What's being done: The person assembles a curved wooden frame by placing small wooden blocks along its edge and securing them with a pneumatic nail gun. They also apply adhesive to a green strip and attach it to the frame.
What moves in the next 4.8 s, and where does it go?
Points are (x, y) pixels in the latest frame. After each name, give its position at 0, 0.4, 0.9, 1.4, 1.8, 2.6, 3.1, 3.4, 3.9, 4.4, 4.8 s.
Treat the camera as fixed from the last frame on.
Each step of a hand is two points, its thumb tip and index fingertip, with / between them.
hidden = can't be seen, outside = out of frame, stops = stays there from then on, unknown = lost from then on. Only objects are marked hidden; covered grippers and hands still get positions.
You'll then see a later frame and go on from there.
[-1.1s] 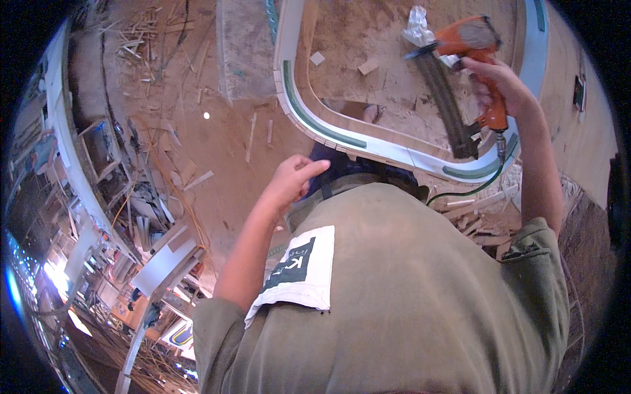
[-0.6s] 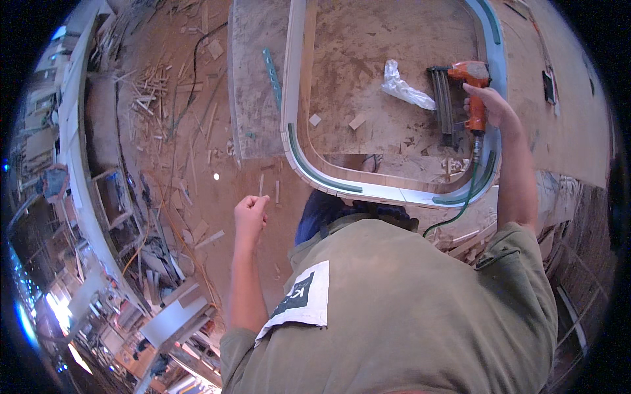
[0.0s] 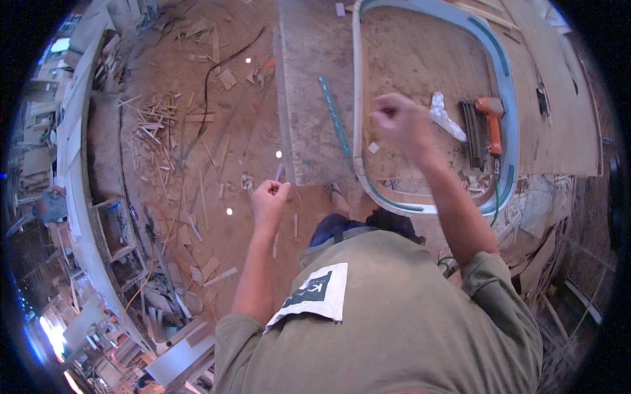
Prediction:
green strip: (335, 117) (345, 105) (300, 107) (306, 152) (267, 232) (212, 306) (199, 325) (205, 322) (204, 342) (205, 356) (204, 360)
left hand: (287, 184)/(284, 191) (295, 202)/(293, 205) (277, 182)/(281, 185) (309, 263)/(310, 264) (371, 306)/(371, 306) (342, 323)/(349, 320) (320, 330)/(325, 328) (292, 367)/(293, 365) outside outside outside
right hand: (380, 113)/(383, 103) (335, 108)/(340, 91) (307, 112)/(310, 107) (304, 152)/(305, 150) (268, 232)/(264, 225) (252, 266)/(249, 258) (204, 331)/(199, 325) (208, 325)/(205, 320) (207, 323)/(205, 319) (207, 359)/(205, 356) (211, 355)/(210, 353)

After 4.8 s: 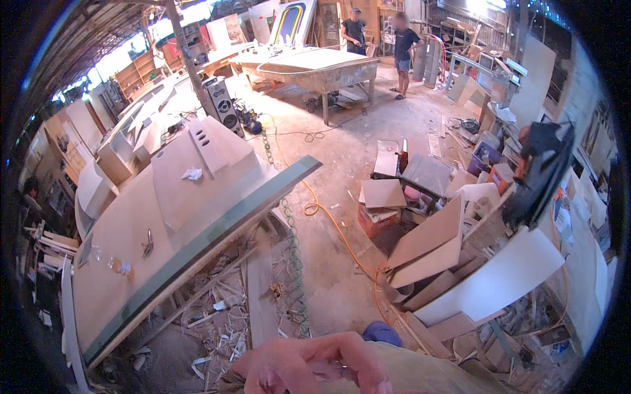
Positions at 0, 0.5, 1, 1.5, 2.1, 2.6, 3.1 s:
green strip: (428, 308) (419, 276) (405, 232) (397, 198) (386, 167) (376, 142) hidden
left hand: outside (274, 182)/(291, 167) (297, 158)/(295, 155) (292, 144)/(292, 143) (296, 144)/(290, 144) (300, 132)/(296, 135) (309, 150)/(306, 154)
right hand: (425, 350)/(429, 352) (415, 278)/(420, 278) (401, 231)/(405, 233) (397, 198)/(402, 198) (384, 167)/(389, 166) (371, 142)/(375, 143) (393, 136)/(396, 139)

